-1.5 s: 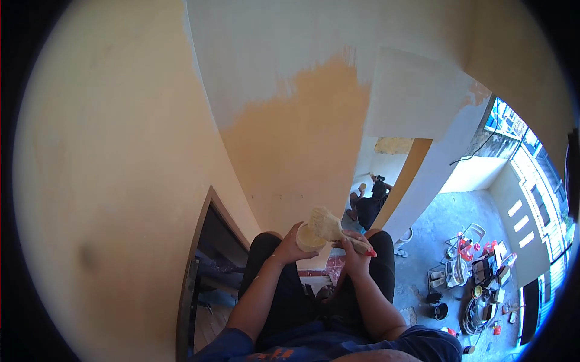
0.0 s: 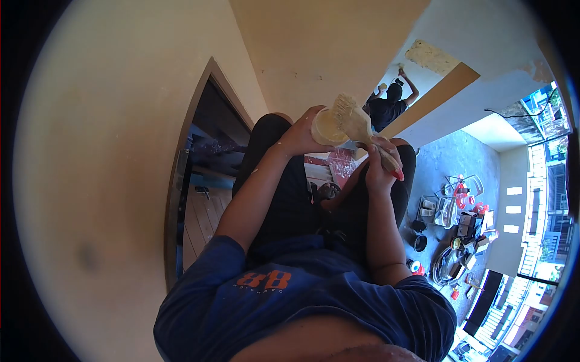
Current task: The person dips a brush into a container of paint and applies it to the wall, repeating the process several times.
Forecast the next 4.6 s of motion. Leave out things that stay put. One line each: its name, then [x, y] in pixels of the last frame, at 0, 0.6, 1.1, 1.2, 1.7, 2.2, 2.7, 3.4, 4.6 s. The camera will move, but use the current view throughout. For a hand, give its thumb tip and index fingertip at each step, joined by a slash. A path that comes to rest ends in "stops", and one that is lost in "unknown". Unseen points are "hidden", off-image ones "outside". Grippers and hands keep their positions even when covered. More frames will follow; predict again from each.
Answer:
paintbrush with red-tipped handle: [362, 134] [362, 131] [365, 132] [365, 131] [360, 132] [362, 132] [359, 140] [409, 49] outside
plastic cup of cream paint: [328, 128] [328, 127] [329, 127] [328, 126] [327, 125] [327, 124] [324, 126] [335, 120] [339, 118]
left hand: [332, 151]/[326, 107] [332, 150]/[326, 106] [333, 149]/[326, 105] [333, 149]/[326, 106] [332, 148]/[323, 105] [333, 146]/[321, 103] [330, 152]/[319, 107] [338, 148]/[337, 109] [343, 140]/[339, 103]
right hand: [370, 146]/[371, 140] [368, 146]/[371, 139] [373, 147]/[375, 141] [370, 145]/[372, 139] [365, 149]/[368, 141] [367, 141]/[370, 135] [361, 154]/[360, 144] [412, 59]/[412, 59] outside

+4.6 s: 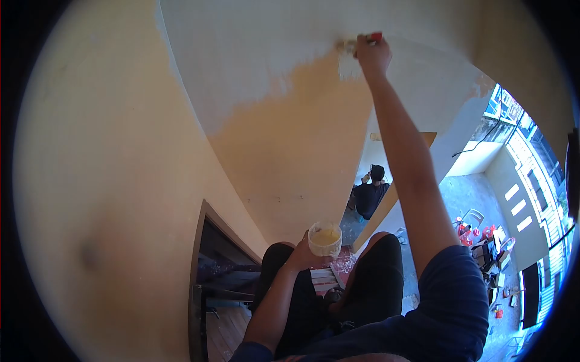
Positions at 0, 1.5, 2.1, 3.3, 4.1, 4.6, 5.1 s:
paintbrush with red-tipped handle: [357, 44] [363, 106] [371, 131] [370, 115] [369, 79] [349, 112] [355, 53]
right hand: [361, 37]/[364, 42] [364, 104]/[367, 107] [368, 127]/[370, 132] [372, 110]/[373, 115] [367, 79]/[369, 82] [346, 112]/[349, 114] [353, 53]/[356, 55]

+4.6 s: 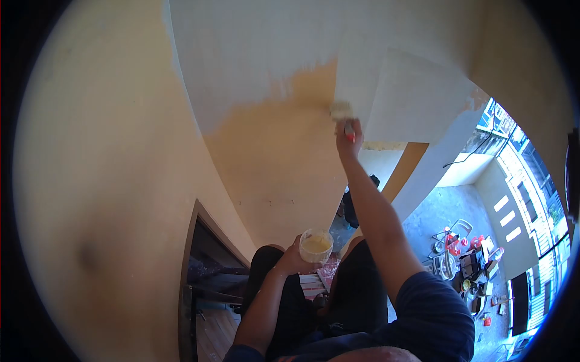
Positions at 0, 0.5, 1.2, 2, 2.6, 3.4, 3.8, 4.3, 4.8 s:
paintbrush with red-tipped handle: [345, 120] [355, 63] [362, 72] [350, 217] [375, 244] [370, 199] [372, 87] [350, 145] [351, 142]
plastic cup of cream paint: [316, 246] [317, 246] [315, 247] [306, 242] [281, 247] [291, 246] stops
left hand: [320, 267]/[310, 233] [321, 266]/[310, 233] [321, 266]/[310, 233] [316, 264]/[305, 232] [293, 267]/[282, 241] [301, 262]/[290, 237] [307, 264]/[298, 238] stops
right hand: [342, 120]/[345, 122] [353, 63]/[356, 65] [361, 74]/[362, 77] [353, 216]/[356, 215] [382, 247]/[383, 246] [373, 208]/[376, 200] [372, 99]/[373, 87] [352, 153]/[348, 146] [355, 157]/[349, 147]

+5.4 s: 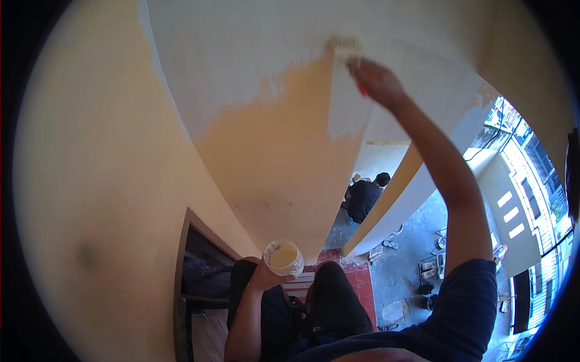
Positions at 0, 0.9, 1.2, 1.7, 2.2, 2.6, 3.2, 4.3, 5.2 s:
paintbrush with red-tipped handle: [352, 62] [350, 145] [364, 107] [348, 169] [351, 129] [334, 165] [327, 172] [357, 178] [356, 154]
right hand: [355, 77]/[349, 65] [354, 159]/[347, 148] [369, 117]/[366, 109] [352, 180]/[346, 171] [354, 141]/[349, 134] [336, 174]/[331, 168] [330, 183]/[326, 176] [366, 177]/[361, 177] [356, 150]/[360, 149]

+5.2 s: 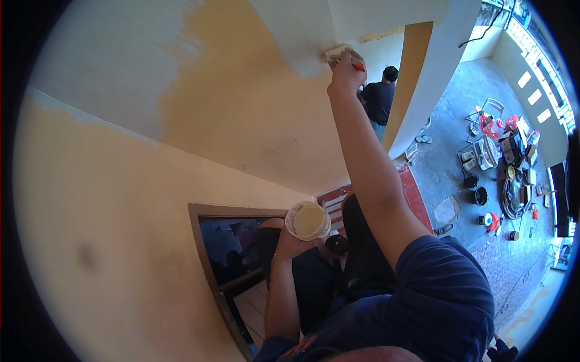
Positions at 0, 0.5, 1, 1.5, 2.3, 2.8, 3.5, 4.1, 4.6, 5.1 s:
paintbrush with red-tipped handle: [344, 58] [345, 87] [347, 49] [341, 87] [342, 71] [340, 114] [330, 109] [321, 104] [324, 75] [335, 105]
plastic cup of cream paint: [308, 221] [309, 220] [308, 220] [309, 221] [311, 221] [288, 182] [285, 178] [285, 180] [288, 183] [289, 183]
left hand: [323, 241]/[309, 210] [324, 240]/[312, 208] [322, 240]/[308, 210] [323, 241]/[307, 208] [324, 242]/[307, 207] [311, 199]/[285, 169] [304, 193]/[283, 168] [304, 194]/[281, 170] [305, 198]/[283, 172] [306, 199]/[287, 173]
right hand: [343, 54]/[347, 50] [347, 88]/[350, 84] [352, 52]/[353, 48] [342, 83]/[344, 81] [344, 67]/[348, 66] [340, 113]/[345, 109] [327, 106]/[331, 103] [322, 106]/[324, 103] [323, 79]/[329, 75] [335, 103]/[339, 101]

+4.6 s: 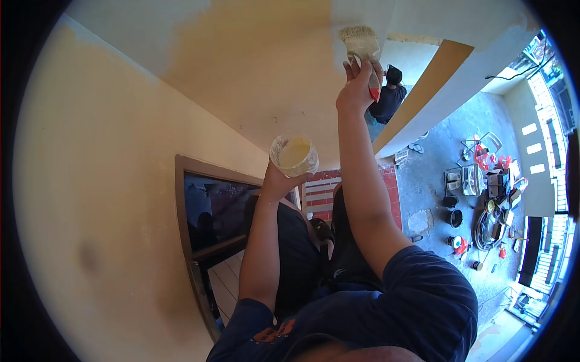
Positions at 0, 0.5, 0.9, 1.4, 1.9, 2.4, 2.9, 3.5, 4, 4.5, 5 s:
paintbrush with red-tipped handle: [365, 57] [358, 90] [354, 96] [357, 112] [372, 85] [383, 72] [371, 86] [354, 92] [352, 107] [348, 105] [362, 62]
plastic cup of cream paint: [295, 156] [297, 157] [299, 157] [302, 159] [303, 160] [305, 161] [306, 160] [305, 161] stops
left hand: [310, 177]/[292, 143] [312, 178]/[297, 145] [315, 180]/[300, 145] [316, 182]/[303, 149] [316, 184]/[306, 150] [318, 183]/[305, 150] [318, 183]/[304, 148] stops
right hand: [364, 61]/[369, 59] [360, 88]/[363, 88] [354, 97]/[358, 97] [357, 110]/[361, 109] [373, 88]/[377, 86] [383, 75]/[388, 73] [372, 84]/[376, 83] [354, 91]/[358, 90] [352, 105]/[356, 104] [348, 106]/[353, 104] [363, 69]/[367, 66]

